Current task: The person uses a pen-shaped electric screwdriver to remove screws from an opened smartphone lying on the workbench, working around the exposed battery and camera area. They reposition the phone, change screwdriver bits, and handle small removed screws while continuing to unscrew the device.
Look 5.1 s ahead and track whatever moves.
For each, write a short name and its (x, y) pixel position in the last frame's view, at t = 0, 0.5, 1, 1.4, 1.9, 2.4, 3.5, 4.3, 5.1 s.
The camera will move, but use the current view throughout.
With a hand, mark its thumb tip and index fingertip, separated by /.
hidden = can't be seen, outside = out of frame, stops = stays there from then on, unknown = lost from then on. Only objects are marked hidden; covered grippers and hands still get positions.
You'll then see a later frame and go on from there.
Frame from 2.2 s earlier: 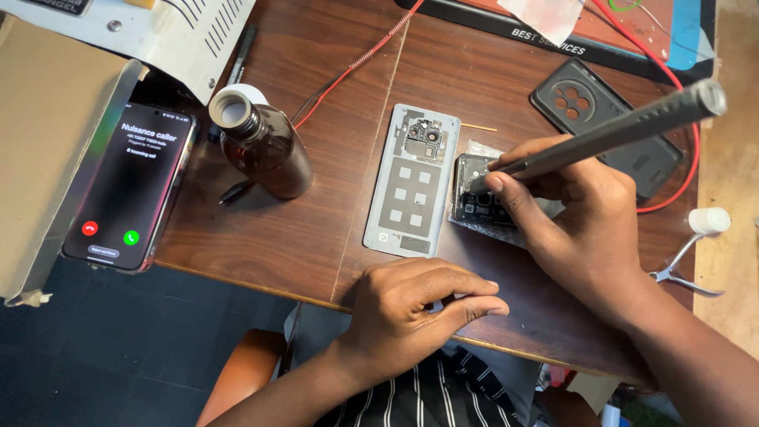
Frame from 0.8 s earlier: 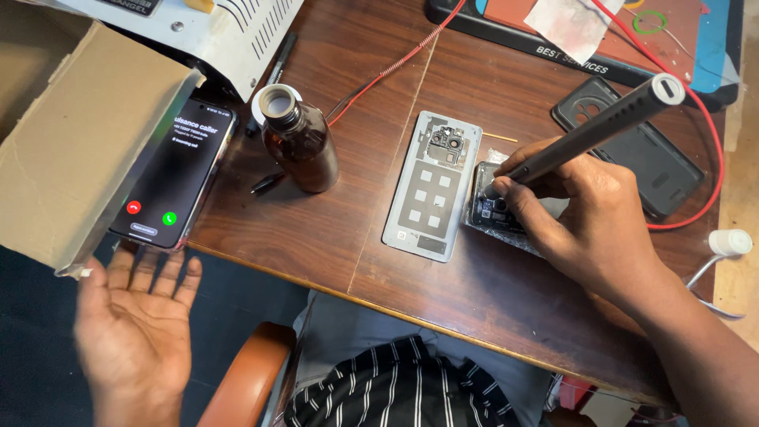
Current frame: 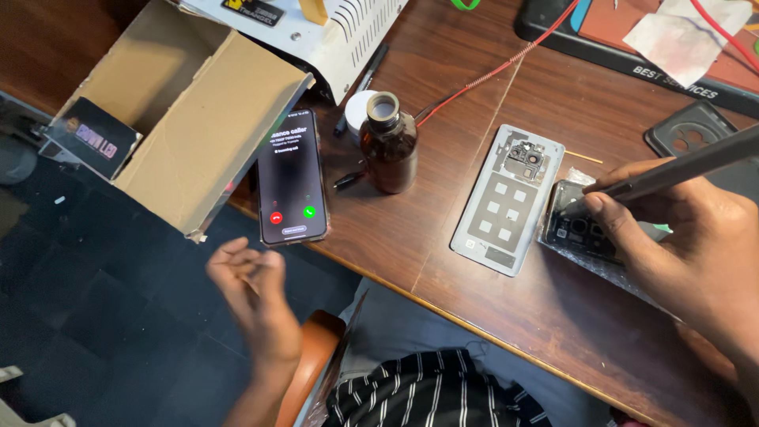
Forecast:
grey pen-shaped electric screwdriver: (670, 173) (673, 173) (671, 177) (753, 163) outside (743, 178) outside (749, 353) (729, 350)
smartphone with lit call screen: (291, 178) (293, 176) (290, 177) (290, 178) (326, 210) (334, 199) (327, 198) stops
left hand: (267, 255)/(253, 239) (347, 231)/(274, 180) (330, 238)/(258, 214) (336, 217)/(241, 179) (355, 262)/(285, 218) (351, 256)/(296, 210) (517, 226)/(507, 218) (551, 276)/(543, 267) (546, 274)/(535, 264)
right hand: (595, 202)/(606, 182) (594, 203)/(604, 187) (596, 202)/(604, 181) (618, 200)/(629, 180) (648, 180)/(661, 166) (659, 192)/(670, 169) outside (672, 323)/(679, 317) (639, 319)/(651, 315)

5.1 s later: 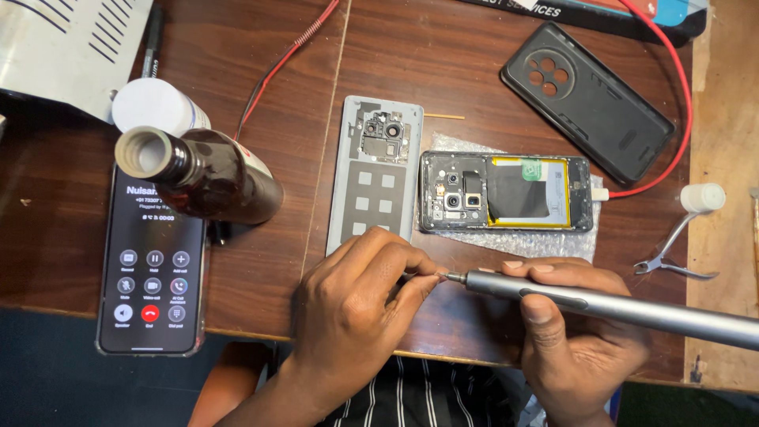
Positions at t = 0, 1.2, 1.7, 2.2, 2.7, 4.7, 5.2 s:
grey pen-shaped electric screwdriver: (611, 306) (609, 306) (635, 267) (701, 321) outside outside (725, 238)
black phone case with ring stand: (587, 103) (587, 103) (587, 103) (587, 103) (636, 123) (567, 94) (567, 94)
left hand: (436, 276)/(422, 271) (433, 277)/(420, 275) (446, 285)/(429, 253) (447, 279)/(439, 230) (539, 120)/(546, 113) unknown
right hand: (531, 295)/(542, 283) (518, 292)/(531, 280) (574, 250)/(588, 244) (594, 278)/(611, 267) (699, 300)/(696, 289) (718, 299)/(709, 287) (705, 236)/(716, 231)

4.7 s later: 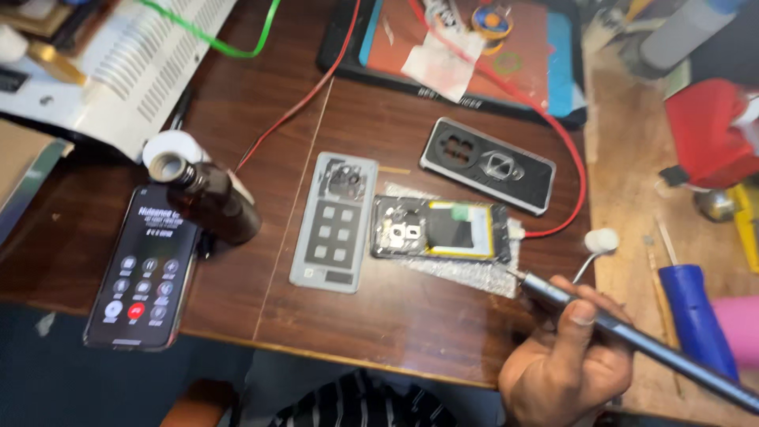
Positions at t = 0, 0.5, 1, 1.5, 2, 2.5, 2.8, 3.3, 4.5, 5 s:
grey pen-shaped electric screwdriver: (634, 338) (566, 247) (484, 169) (477, 176) (472, 172) (455, 153) (447, 152) (439, 161) (577, 198) (585, 198)
right hand: (582, 302)/(580, 295) (552, 245)/(563, 243) (426, 197)/(429, 172) (417, 203)/(420, 182) (407, 202)/(409, 186) (386, 198)/(387, 182) (385, 198)/(385, 185) (383, 206)/(380, 191) (548, 202)/(543, 198) (565, 194)/(559, 194)

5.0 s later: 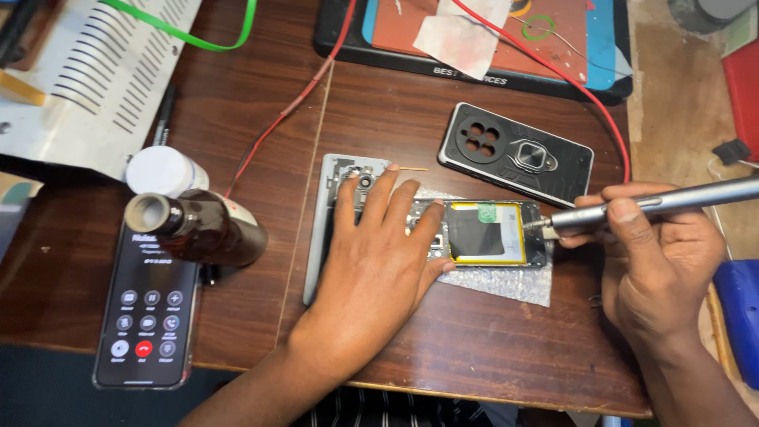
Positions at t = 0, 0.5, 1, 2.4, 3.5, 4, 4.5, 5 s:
grey pen-shaped electric screwdriver: (650, 205) (735, 196) (754, 198) (593, 152) (642, 196) (583, 156) (596, 150) (608, 144)
black phone case with ring stand: (517, 154) (517, 154) (517, 154) (522, 150) (593, 97) (511, 145) stops
grey phone back cover: (336, 213) (336, 213) (336, 213) (336, 213) (336, 213) (336, 213) (346, 247) (330, 275)
left hand: (451, 269)/(434, 205) (451, 271)/(435, 209) (459, 318)/(446, 244) (431, 377)/(424, 342) (434, 373)/(427, 337) (366, 337)/(345, 314) (368, 322)/(286, 256) (356, 354)/(311, 322)
right hand: (625, 201)/(616, 200) (745, 189)/(731, 196) outside/(749, 188) (552, 192)/(600, 124) (678, 140)/(607, 147) (549, 197)/(570, 163) (564, 171)/(583, 147) (566, 157)/(562, 145)

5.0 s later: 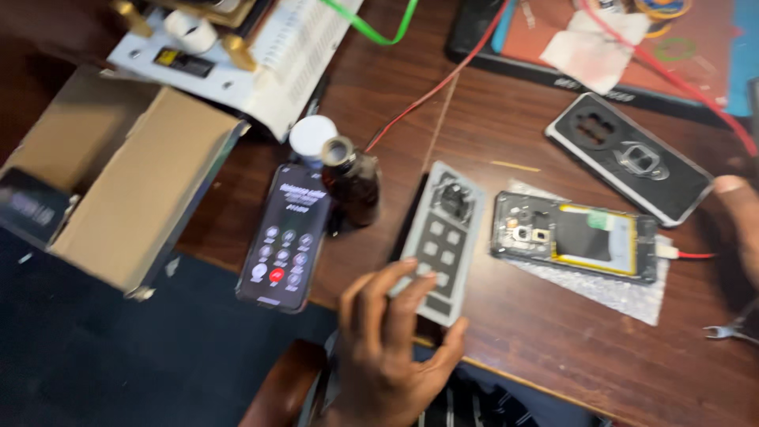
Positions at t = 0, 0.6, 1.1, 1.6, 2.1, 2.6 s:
grey pen-shaped electric screwdriver: (750, 167) outside outside outside outside outside
grey phone back cover: (440, 242) (442, 226) (444, 221) (428, 217) (437, 193) (437, 193)
left hand: (451, 318)/(426, 272) (442, 304)/(412, 251) (450, 304)/(426, 252) (437, 292)/(408, 245) (505, 256)/(477, 232) outside/(544, 413)
right hand: (691, 178)/(687, 167) (721, 185)/(726, 171) (720, 185)/(723, 173) (718, 185)/(724, 172) (732, 183)/(735, 171) (725, 182)/(732, 172)

